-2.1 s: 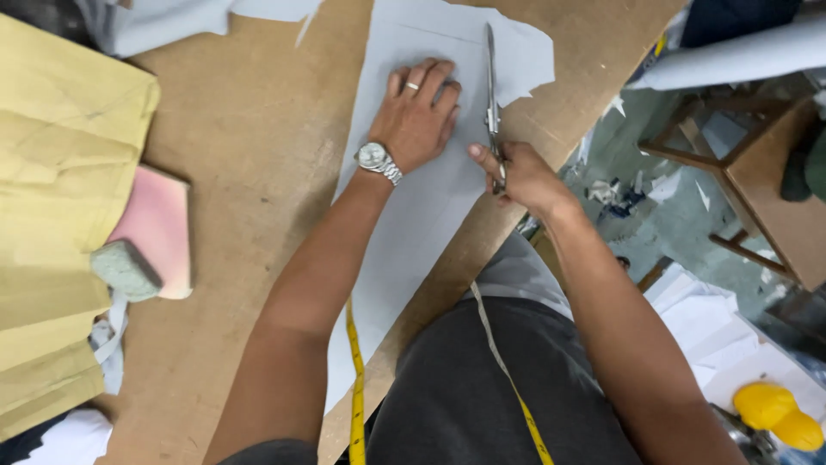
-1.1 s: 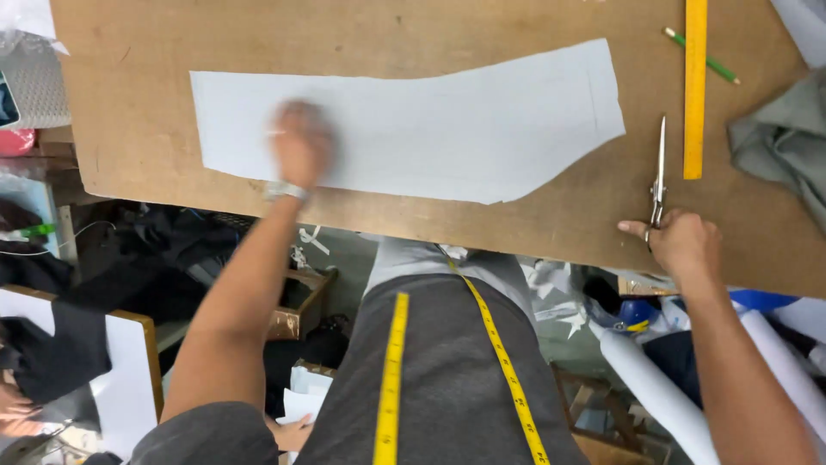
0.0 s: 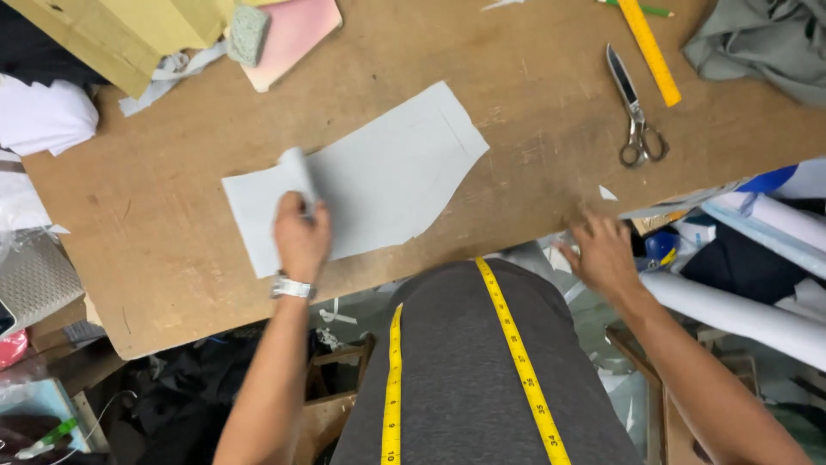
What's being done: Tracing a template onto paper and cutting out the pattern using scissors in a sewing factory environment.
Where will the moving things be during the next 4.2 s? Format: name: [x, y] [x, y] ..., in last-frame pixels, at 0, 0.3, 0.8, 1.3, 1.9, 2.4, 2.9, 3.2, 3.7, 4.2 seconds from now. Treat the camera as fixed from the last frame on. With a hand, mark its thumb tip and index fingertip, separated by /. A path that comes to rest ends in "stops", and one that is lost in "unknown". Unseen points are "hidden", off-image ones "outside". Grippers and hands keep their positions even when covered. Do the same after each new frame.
long light gray cut fabric panel: [368, 181] [394, 180] [446, 171] [212, 102] [172, 164] stops
large irregular light gray fabric remnant: outside outside outside outside [535, 125] [476, 124] [462, 125] [469, 130] [429, 174] [508, 57]
left hand: [319, 207]/[309, 209] [346, 206]/[312, 193] [420, 184]/[380, 183] [240, 141]/[183, 117] [497, 63]/[499, 37] [461, 89]/[448, 53] [449, 226]/[424, 219] [455, 227]/[439, 222] [413, 276]/[407, 271] [346, 166]/[339, 116]
right hand: [553, 244]/[564, 220] [569, 274]/[566, 257] outside outside [571, 159]/[580, 142] [563, 251]/[560, 251] [543, 149]/[548, 119] [540, 165]/[548, 152] [452, 257]/[455, 223] [676, 69]/[660, 55]

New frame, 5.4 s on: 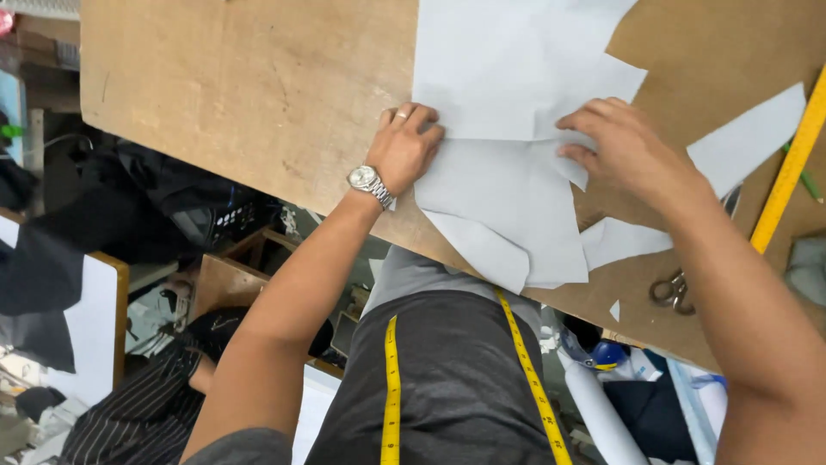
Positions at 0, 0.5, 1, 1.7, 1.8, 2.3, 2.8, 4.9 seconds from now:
large irregular light gray fabric remnant: [510, 129] [627, 59] [681, 11] [535, 151] stops
left hand: [439, 143]/[437, 138] outside/[470, 6] unknown
right hand: [563, 158]/[564, 135] [739, 105]/[755, 83] [741, 196]/[760, 184] [640, 149]/[652, 130] [631, 137]/[643, 117] [514, 225]/[517, 209] [515, 255]/[533, 231] unknown

